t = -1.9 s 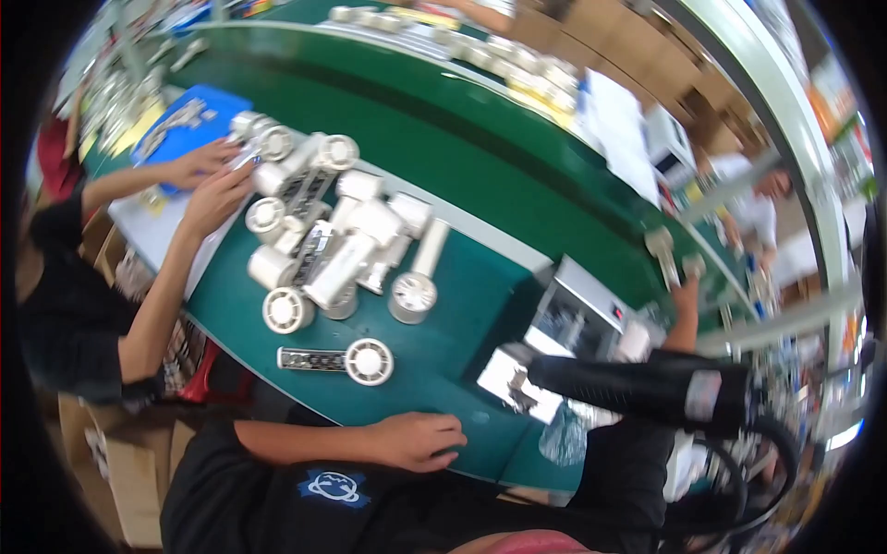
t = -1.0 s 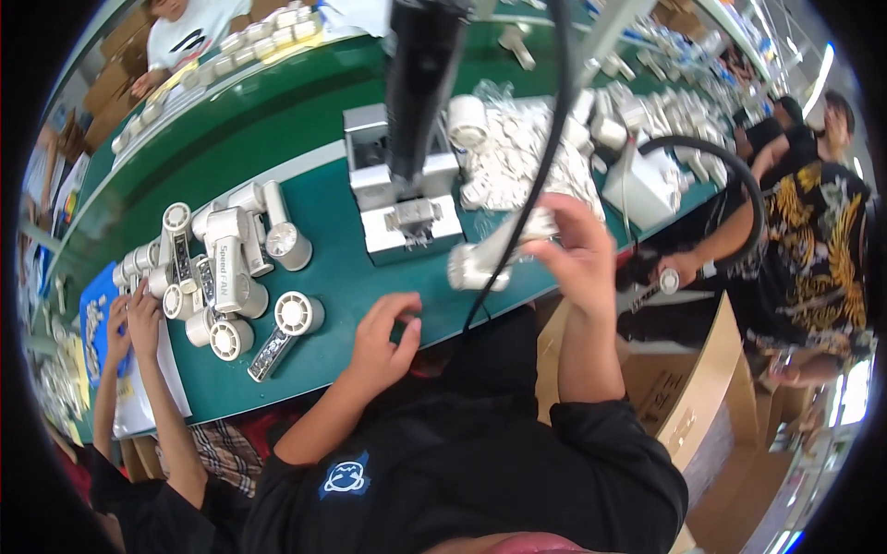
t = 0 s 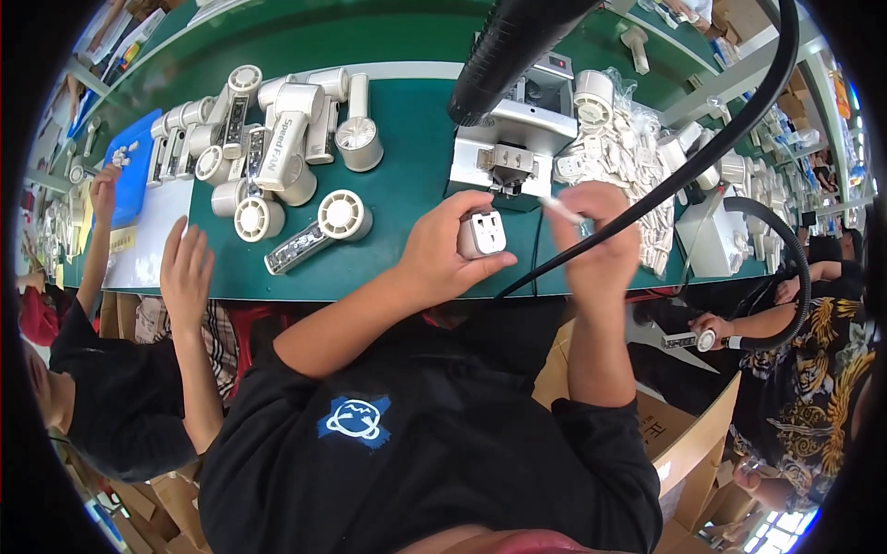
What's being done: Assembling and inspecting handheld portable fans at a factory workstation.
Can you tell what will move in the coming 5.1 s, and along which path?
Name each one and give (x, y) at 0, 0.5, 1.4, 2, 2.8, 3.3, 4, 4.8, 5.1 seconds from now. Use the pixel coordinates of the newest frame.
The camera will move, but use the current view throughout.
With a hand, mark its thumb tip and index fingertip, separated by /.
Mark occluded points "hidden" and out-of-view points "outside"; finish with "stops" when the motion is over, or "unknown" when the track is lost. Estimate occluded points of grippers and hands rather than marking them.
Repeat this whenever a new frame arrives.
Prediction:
white handheld fan: (474, 238) (468, 233) (452, 242) (437, 244) (445, 246) (457, 248) (450, 244) (467, 246) (468, 249)
black electric screwdriver: (510, 48) (510, 48) (510, 48) (635, 121) (615, 130) (670, 277) (672, 156) (652, 274) (632, 282)
white plastic end cap: (561, 211) (478, 225) (464, 239) (448, 240) (455, 243) (471, 245) (462, 241) (481, 244) (483, 246)
left hand: (509, 261)/(487, 196) (501, 256)/(472, 189) (479, 266)/(473, 204) (460, 269)/(453, 209) (468, 279)/(460, 216) (483, 279)/(474, 217) (478, 276)/(468, 214) (492, 281)/(485, 215) (495, 282)/(488, 216)
right hand: (550, 212)/(563, 201) (463, 272)/(486, 215) (473, 284)/(475, 244) (579, 105)/(586, 69) (561, 119)/(571, 91) (717, 389)/(719, 176) (635, 165)/(627, 92) (687, 371)/(687, 180) (648, 371)/(643, 204)

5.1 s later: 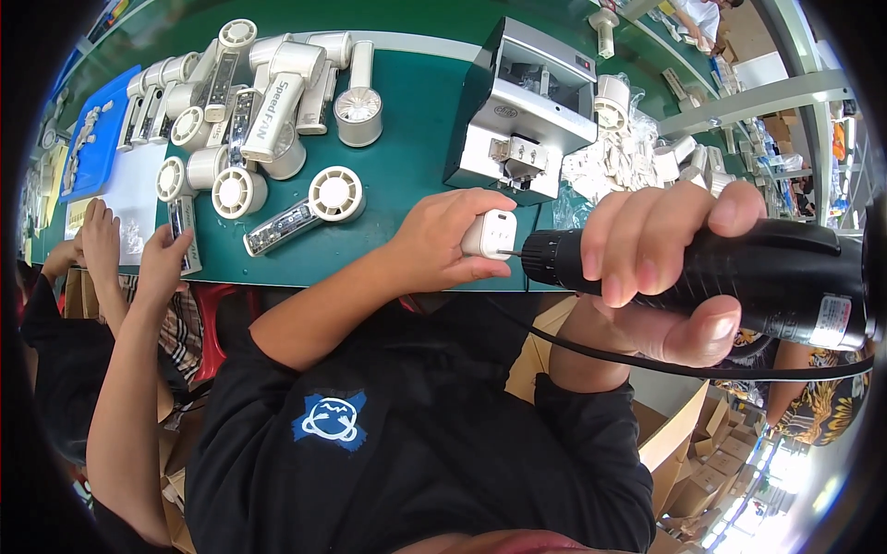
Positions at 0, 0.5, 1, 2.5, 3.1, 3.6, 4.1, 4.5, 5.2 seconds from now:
white handheld fan: (482, 237) (442, 210) (416, 190) (477, 210) (491, 183) (492, 191) (495, 197) (498, 192) (488, 256)
black electric screwdriver: (700, 274) (726, 155) (621, 70) stops
white plastic end cap: (499, 234) (453, 201) (288, 159) (415, 238) (364, 166) (360, 168) (373, 178) (371, 212) (370, 279)
left hand: (507, 273)/(508, 203) (472, 230)/(452, 177) (311, 220)/(340, 104) (507, 311)/(459, 96) (431, 191)/(412, 96) (404, 175)/(415, 121) (409, 186)/(426, 135) (378, 154)/(410, 94) (408, 347)/(408, 194)
right hand: (731, 350)/(738, 205) (720, 153)/(714, 86) (532, 235)/(523, 136) (570, 241)/(539, 137) (603, 246)/(603, 146) (595, 258)/(617, 159) (606, 258)/(617, 170) (576, 268)/(619, 160) (565, 259)/(601, 224)

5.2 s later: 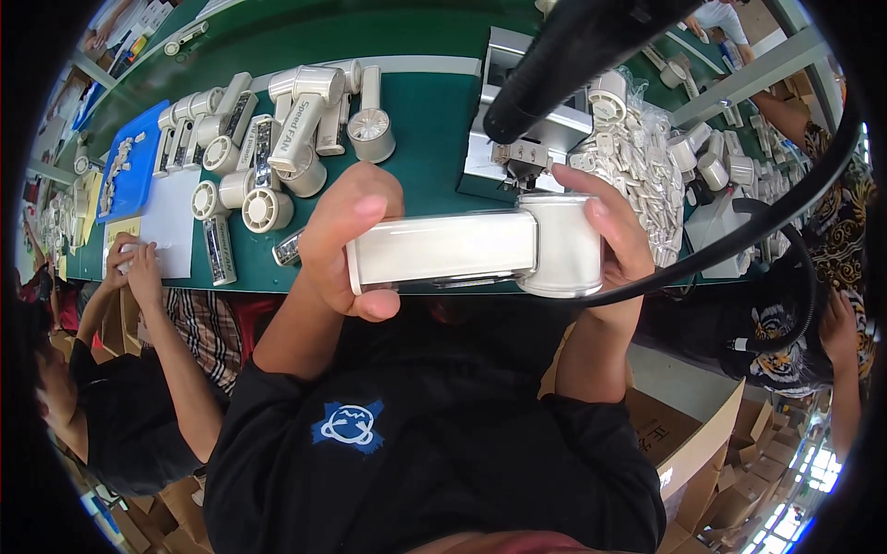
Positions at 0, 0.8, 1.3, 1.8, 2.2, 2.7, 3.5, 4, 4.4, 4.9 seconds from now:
white handheld fan: (474, 249) (491, 258) (527, 289) (521, 284) (500, 255) (221, 84) (248, 105) stops
white handheld fan: hidden hidden hidden hidden hidden hidden hidden (626, 50) (662, 51) (648, 242)
white plastic end cap: (353, 266) (369, 268) (445, 343) (435, 331) hidden hidden hidden hidden hidden hidden
left hand: (395, 331)/(377, 193) (423, 302)/(428, 214) (509, 344)/(490, 253) (510, 315)/(484, 247) (462, 308)/(455, 238) (237, 110)/(226, 122) (252, 143)/(238, 123) (461, 297)/(461, 293) (462, 283)/(465, 278) (428, 267)/(440, 235)
right hand: (559, 251)/(580, 208) (577, 262)/(603, 199) (649, 254)/(583, 195) (622, 256)/(582, 204) (576, 255)/(554, 179) (602, 217)/(588, 191) (647, 169)/(641, 166) (635, 64)/(657, 52) (673, 62)/(687, 58) (721, 270)/(706, 234)

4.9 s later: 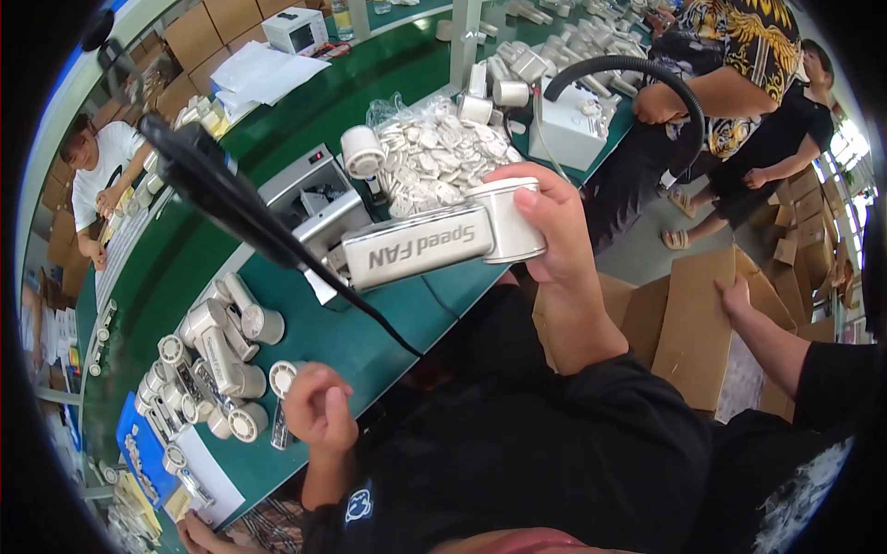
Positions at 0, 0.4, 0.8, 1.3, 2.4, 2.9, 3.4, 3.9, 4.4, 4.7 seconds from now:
white handheld fan: (446, 238) (442, 255) (435, 252) (430, 252) (403, 243) (405, 243) (412, 250) (422, 284) (341, 369) (348, 350)
left hand: (336, 389)/(320, 368) (359, 384)/(322, 338) (364, 368)/(335, 318) (369, 318)/(332, 248) (299, 274)/(320, 235) (305, 278)/(324, 237) (308, 252)/(345, 248) (355, 287)/(363, 287) (355, 371)/(303, 357) (364, 340)/(327, 320)
right hand: (524, 190)/(493, 174) (525, 204)/(481, 193) (513, 205)/(483, 188) (501, 214)/(479, 192) (500, 195)/(457, 192) (499, 194)/(454, 195) (492, 219)/(471, 182) (472, 257)/(453, 233) (431, 223)/(427, 226) (448, 177)/(449, 173)

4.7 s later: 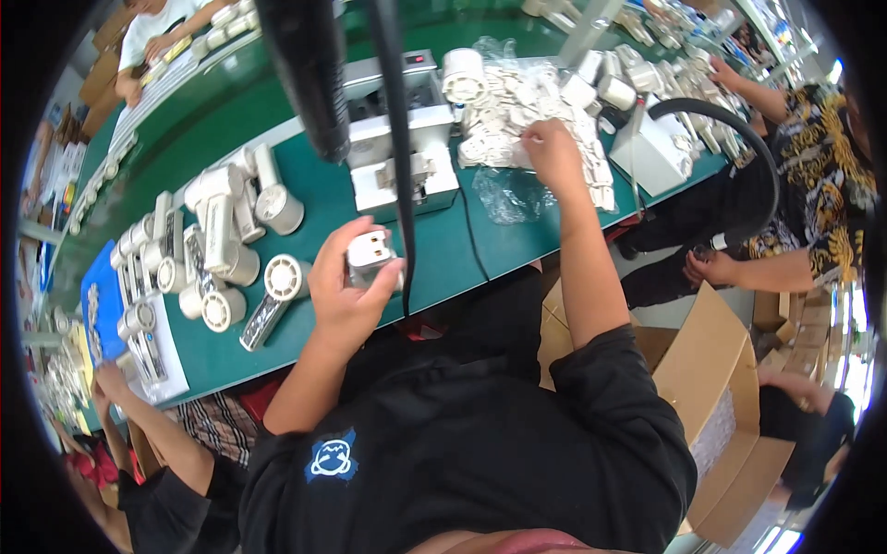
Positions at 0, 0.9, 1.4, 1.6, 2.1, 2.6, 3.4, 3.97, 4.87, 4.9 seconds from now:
white handheld fan: (376, 265) (373, 275) (386, 286) (377, 268) (386, 257) (384, 251) (387, 255) (385, 252) stops
black electric screwdriver: (308, 66) (308, 66) (444, 45) (476, 64) (495, 77) (461, 1) outside outside (483, 1) (485, 0)
white plastic end cap: (531, 137) (385, 267) (395, 281) (384, 260) (396, 249) (393, 243) (395, 248) (393, 245) (387, 250) (387, 250)
left hand: (396, 261)/(369, 223) (406, 304)/(384, 185) (419, 315)/(404, 254) (413, 292)/(387, 231) (422, 274)/(391, 220) (420, 268)/(387, 218) (421, 273)/(391, 221) (418, 272)/(386, 221) stops
right hand: (531, 142)/(533, 139) (420, 284)/(398, 265) (363, 90)/(385, 27) (401, 84)/(411, 59) (435, 91)/(423, 34) (413, 5)/outside outside outside outside outside

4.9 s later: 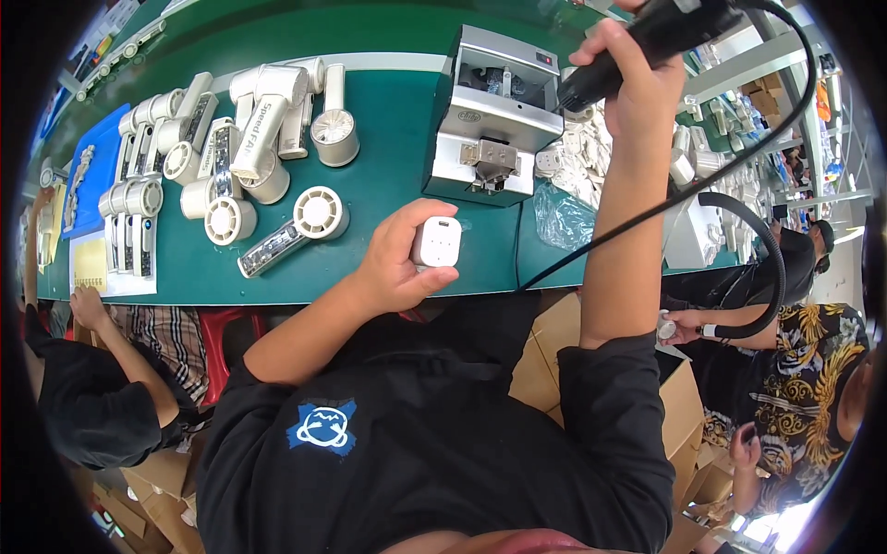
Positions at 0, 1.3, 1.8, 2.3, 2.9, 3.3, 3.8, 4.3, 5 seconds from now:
white handheld fan: (431, 244) (427, 256) (425, 254) (422, 253) (421, 254) (423, 254) (432, 257) (447, 257) (426, 255)
black electric screwdriver: (649, 47) (646, 41) (712, 78) (740, 112) (730, 109) (630, 132) (630, 176) (642, 283) (612, 132)
white plastic end cap: (441, 241) (438, 253) (435, 252) (432, 251) (432, 251) (434, 251) (444, 254) (461, 255) (437, 252)
right hand: (627, 15)/(640, 4) (619, 11)/(625, 9) (684, 38)/(692, 17) (722, 77)/(723, 52) (707, 84)/(712, 57) (566, 124)/(593, 87) (591, 182)/(601, 118) (634, 328)/(664, 179) (537, 127)/(568, 94)

